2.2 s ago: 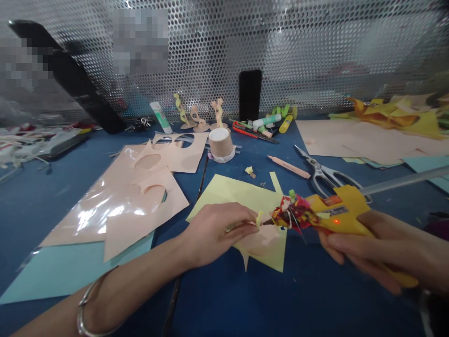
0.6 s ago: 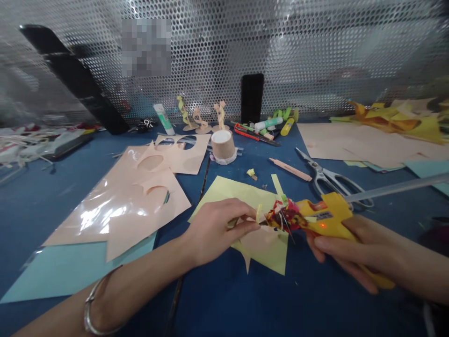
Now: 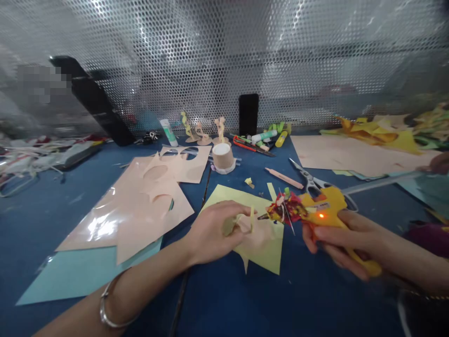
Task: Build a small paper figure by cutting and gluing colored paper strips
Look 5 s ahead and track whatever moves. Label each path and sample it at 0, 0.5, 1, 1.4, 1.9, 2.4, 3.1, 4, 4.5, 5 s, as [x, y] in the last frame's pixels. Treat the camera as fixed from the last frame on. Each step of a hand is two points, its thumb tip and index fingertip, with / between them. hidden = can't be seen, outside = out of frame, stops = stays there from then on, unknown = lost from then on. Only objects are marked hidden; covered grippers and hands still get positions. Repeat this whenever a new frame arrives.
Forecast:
yellow hot glue gun: [324, 210] [338, 208] [351, 206] [361, 205] stops
peach paper disc with yellow stem: [255, 230] [250, 232] [252, 230] [250, 229] [255, 232] [255, 232] [253, 229] [259, 239] [263, 167] [260, 170]
yellow paper sheet: [242, 213] [242, 213] [242, 213] [242, 213] [242, 213] [242, 213] [242, 213] [242, 213] [250, 233] [255, 255]
left hand: [240, 227]/[256, 217] [240, 229]/[246, 213] [229, 227]/[243, 211] [247, 240]/[251, 223] [249, 241]/[255, 221] [249, 241]/[256, 220] [232, 224]/[247, 207] [242, 228]/[247, 212] [241, 267]/[256, 241] [201, 240]/[209, 227]

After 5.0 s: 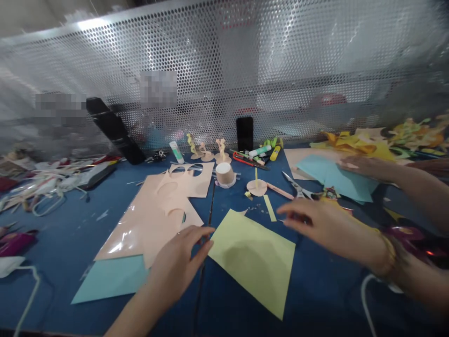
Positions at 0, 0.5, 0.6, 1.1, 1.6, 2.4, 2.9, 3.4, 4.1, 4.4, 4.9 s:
yellow paper sheet: [254, 256] [254, 255] [253, 253] [259, 247] stops
peach paper scrap with round cutouts: [170, 225] [170, 225] [170, 225] [170, 225] [171, 222] [162, 172] [174, 187] [176, 186] stops
plastic pack of colored paper: [130, 238] [130, 238] [130, 238] [130, 238] [130, 238] [130, 238] [130, 238] [130, 238] [130, 238] [141, 233] [144, 227]
left hand: [214, 246]/[219, 236] [218, 273]/[226, 261] [224, 274]/[233, 262] [233, 274]/[242, 274] [184, 243]/[187, 234] [138, 170]/[142, 162] [163, 184]/[166, 181] unknown
right hand: [285, 220]/[278, 214] [282, 318]/[269, 301] [279, 309]/[269, 297] [308, 290]/[290, 288] [321, 295]/[296, 284] [321, 298]/[295, 290] [311, 297]/[296, 296] [282, 318]/[281, 316] [176, 269]/[175, 261] [163, 257]/[164, 249] [160, 261]/[161, 248]

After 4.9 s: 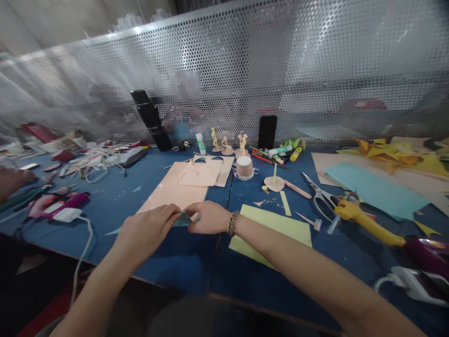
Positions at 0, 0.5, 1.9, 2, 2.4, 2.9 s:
right hand: [185, 227]/[185, 218] [188, 217]/[191, 215] [190, 212]/[193, 206] [191, 211]/[193, 205] [186, 214]/[189, 207] [189, 213]/[189, 206]

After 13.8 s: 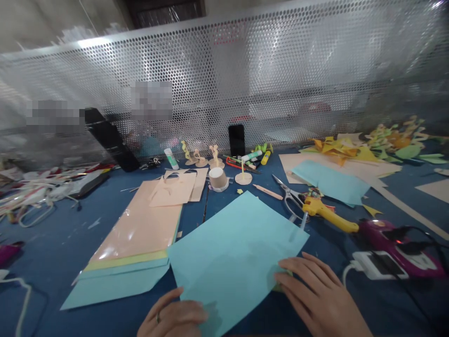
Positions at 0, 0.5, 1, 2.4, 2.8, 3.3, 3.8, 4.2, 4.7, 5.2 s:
light blue paper sheet: [235, 257] [234, 260] [230, 259] [245, 248] [250, 248] [252, 243] stops
right hand: [288, 284]/[276, 280] [289, 287]/[276, 285] [302, 286]/[286, 284] [280, 300]/[275, 295] [292, 295]/[283, 292] [286, 284]/[287, 295] [286, 280]/[290, 288] [290, 278]/[291, 286] [297, 280]/[300, 294] [297, 281]/[301, 295]

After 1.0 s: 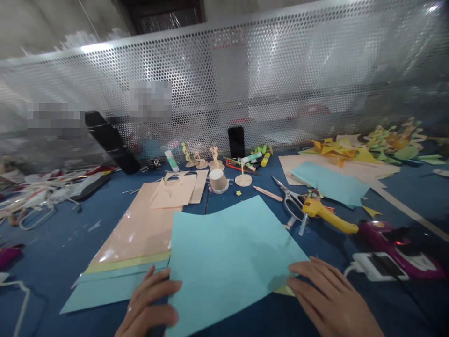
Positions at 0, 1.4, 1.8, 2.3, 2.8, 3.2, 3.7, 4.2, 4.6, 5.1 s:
light blue paper sheet: [230, 259] [245, 248] [249, 247] [252, 243] stops
left hand: [170, 306]/[169, 312] [207, 288]/[212, 287] [219, 286]/[225, 289] [216, 281]/[218, 286] [241, 311]/[255, 300] [263, 327]/[263, 283] [265, 336]/[264, 285] stops
right hand: [301, 285]/[286, 283] [280, 299]/[275, 294] [292, 295]/[283, 291] [285, 284]/[287, 295] [286, 280]/[289, 287] [290, 278]/[291, 286] [296, 279]/[299, 293] [296, 281]/[301, 294] [292, 306]/[277, 298] [278, 321]/[266, 293]

